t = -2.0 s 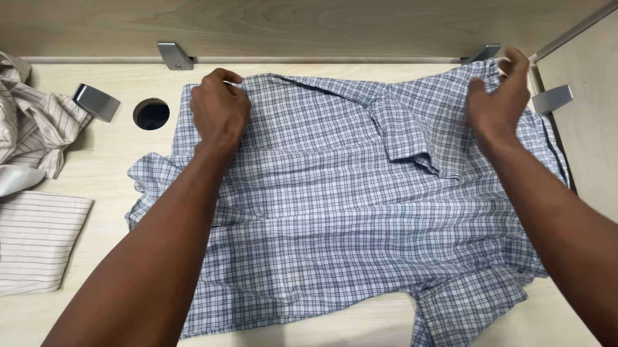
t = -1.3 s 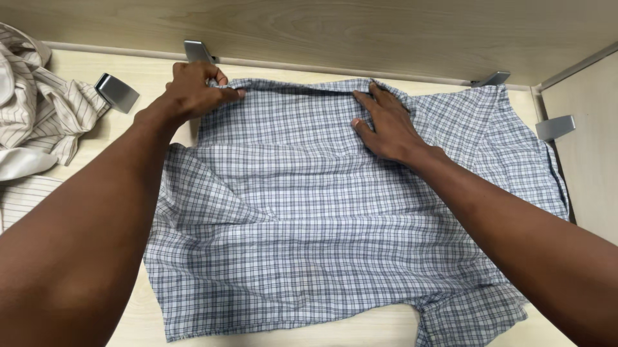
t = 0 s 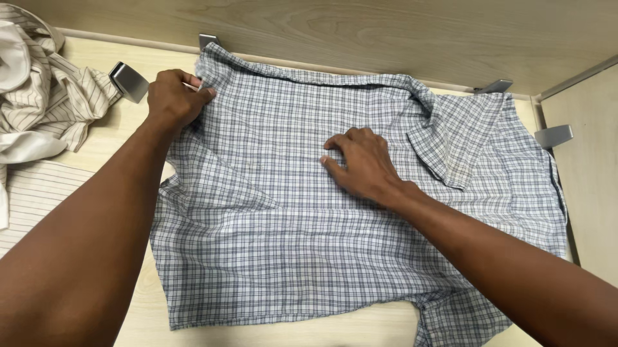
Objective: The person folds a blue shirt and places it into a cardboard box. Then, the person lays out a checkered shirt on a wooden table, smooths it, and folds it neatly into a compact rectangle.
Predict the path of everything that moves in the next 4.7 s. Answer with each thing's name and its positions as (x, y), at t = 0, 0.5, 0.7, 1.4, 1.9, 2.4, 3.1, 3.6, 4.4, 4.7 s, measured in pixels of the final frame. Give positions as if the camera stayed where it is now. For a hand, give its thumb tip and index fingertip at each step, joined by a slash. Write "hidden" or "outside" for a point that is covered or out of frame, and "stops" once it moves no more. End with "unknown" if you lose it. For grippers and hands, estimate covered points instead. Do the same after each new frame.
blue and white checkered shirt: (348, 198) (362, 199) (364, 205) (372, 200) (377, 199) (378, 210) (374, 211) (375, 218) (366, 219) (364, 219)
left hand: (213, 95)/(198, 92) (262, 165)/(228, 135) (237, 175)/(194, 149) (397, 275)/(398, 257) (433, 287)/(442, 274) (408, 303)/(427, 285) (388, 325)/(378, 311) (380, 327)/(365, 315) (364, 336)/(361, 320) (344, 332)/(348, 321)
right hand: (326, 165)/(332, 150) (333, 194)/(344, 161) (341, 200)/(355, 164) (521, 268)/(565, 262) (561, 302)/(548, 291) (562, 298)/(575, 300) (424, 300)/(424, 296) (411, 338)/(424, 313) (417, 331)/(404, 301) (440, 344)/(420, 326)

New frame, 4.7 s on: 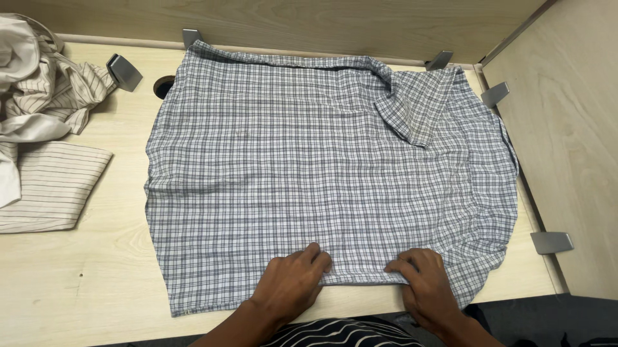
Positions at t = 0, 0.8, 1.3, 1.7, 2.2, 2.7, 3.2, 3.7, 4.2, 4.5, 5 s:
blue and white checkered shirt: (330, 176) (328, 186) (329, 186) (332, 181) (336, 174) (326, 166) (326, 158) (331, 165) (339, 177) (342, 183) (339, 187)
left hand: (319, 277)/(322, 267) (183, 317)/(198, 307) (165, 310)/(184, 286) (256, 198)/(232, 170) (331, 128)/(326, 119) (383, 61)/(374, 83) (387, 65)/(381, 76) (371, 57)/(360, 79) (272, 66)/(261, 79) (228, 81)/(228, 94) (211, 93)/(211, 105)
right hand: (409, 281)/(389, 268) (403, 278)/(404, 283) (398, 222)/(399, 220) (399, 190)/(407, 169) (439, 122)/(454, 118) (435, 87)/(442, 99) (455, 70)/(446, 72) (459, 98)/(450, 101) (480, 130)/(469, 138) (482, 128)/(480, 141) (477, 104)/(474, 115)

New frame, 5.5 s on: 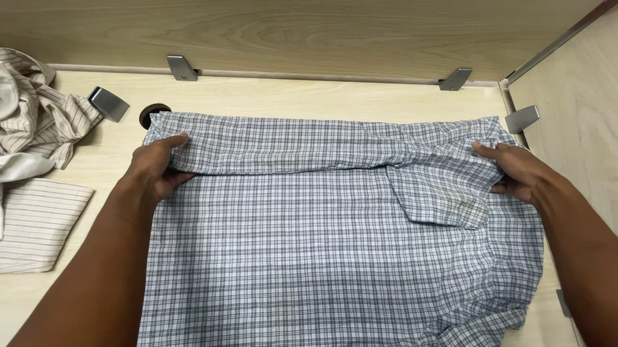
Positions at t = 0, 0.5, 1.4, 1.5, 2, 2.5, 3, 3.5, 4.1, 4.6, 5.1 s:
blue and white checkered shirt: (333, 233) (332, 236) (325, 233) (327, 233) (329, 237) (325, 238) (320, 235) stops
left hand: (182, 138)/(179, 150) (178, 147)/(169, 151) (173, 151)/(155, 155) (174, 150)/(158, 153) (162, 149)/(161, 149) (164, 128)/(140, 151) (138, 117)/(135, 130) (145, 122)/(96, 125) (327, 163)/(319, 133) (233, 151)/(215, 122) (215, 139)/(206, 103)
right hand: (478, 146)/(489, 157) (498, 145)/(485, 161) (472, 176)/(502, 158) (462, 188)/(494, 174) (487, 192)/(483, 182) (483, 138)/(494, 152) (490, 129)/(495, 137) (488, 123)/(515, 116) (345, 156)/(356, 127) (430, 148)/(451, 122) (408, 143)/(425, 116)

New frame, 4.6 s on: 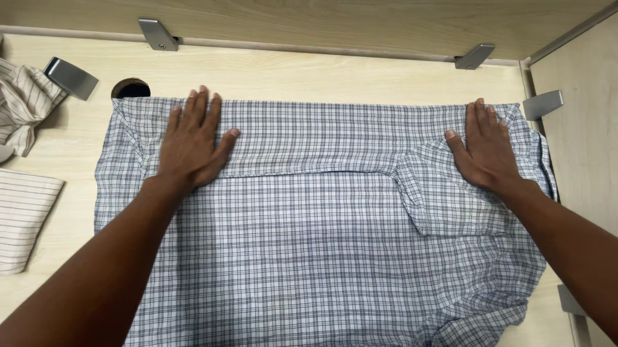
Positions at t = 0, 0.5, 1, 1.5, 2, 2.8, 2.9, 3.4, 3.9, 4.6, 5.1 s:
left hand: (235, 131)/(213, 95) (213, 115)/(202, 73) (334, 139)/(332, 110) (299, 132)/(283, 97) (267, 116)/(227, 85) (268, 134)/(250, 99) (245, 133)/(224, 97) (148, 118)/(121, 88) (226, 179)/(219, 169) (222, 187)/(223, 171) (234, 196)/(221, 168)
right hand: (451, 134)/(476, 104) (428, 128)/(450, 97) (337, 141)/(342, 111) (424, 134)/(451, 107) (468, 132)/(496, 109) (343, 135)/(357, 105) (342, 135)/(357, 105) (343, 134)/(357, 104) (334, 161)/(338, 132) (347, 198)/(356, 164) (351, 226)/(361, 191)

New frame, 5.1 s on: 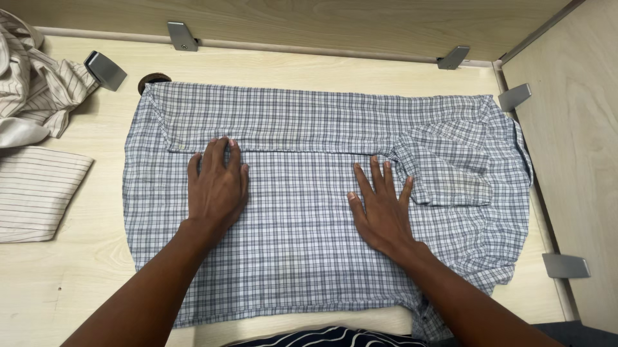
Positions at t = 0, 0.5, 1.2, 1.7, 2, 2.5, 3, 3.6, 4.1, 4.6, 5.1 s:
blue and white checkered shirt: (328, 200) (329, 184) (327, 179) (321, 175) (323, 172) (318, 161) (325, 167) (329, 178) (328, 182) (324, 165) (327, 159)
left hand: (244, 167)/(233, 143) (247, 148)/(233, 123) (183, 88)/(177, 78) (156, 68)/(143, 64) (151, 68)/(138, 59) (139, 58)/(120, 18) (259, 195)/(260, 177) (338, 264)/(346, 258) (391, 286)/(408, 249) (417, 250)/(395, 233) (406, 213)/(391, 197)
right hand: (351, 195)/(359, 166) (351, 176)/(358, 147) (456, 112)/(462, 109) (465, 94)/(479, 78) (468, 90)/(476, 87) (457, 77)/(480, 54) (420, 198)/(452, 172) (442, 296)/(424, 264) (449, 277)/(450, 267) (467, 182)/(484, 165) (473, 190)/(467, 194)

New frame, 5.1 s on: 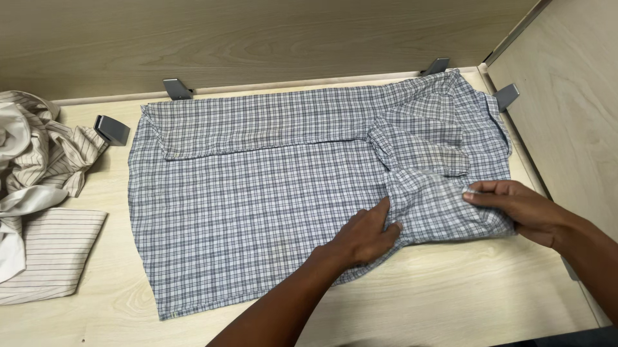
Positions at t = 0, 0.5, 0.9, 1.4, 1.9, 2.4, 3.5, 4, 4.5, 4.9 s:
blue and white checkered shirt: (319, 185) (315, 184) (314, 176) (317, 179) (320, 165) (309, 160) (299, 147) (303, 150) (308, 159) (312, 170)
left hand: (399, 226)/(386, 213) (389, 203)/(371, 181) (390, 177)/(386, 147) (398, 180)/(381, 169) (336, 222)/(310, 225) (241, 208)/(224, 209) (163, 162)/(163, 159) (229, 155)/(233, 130) (283, 182)/(255, 152) (270, 197)/(235, 167)
right hand: (467, 195)/(464, 201) (466, 189)/(464, 196) (490, 166)/(485, 158) (477, 153)/(476, 152) (491, 112)/(488, 110) (425, 117)/(433, 95) (356, 141)/(356, 130) (336, 128)/(342, 117) (326, 181)/(333, 152) (326, 194)/(335, 160)

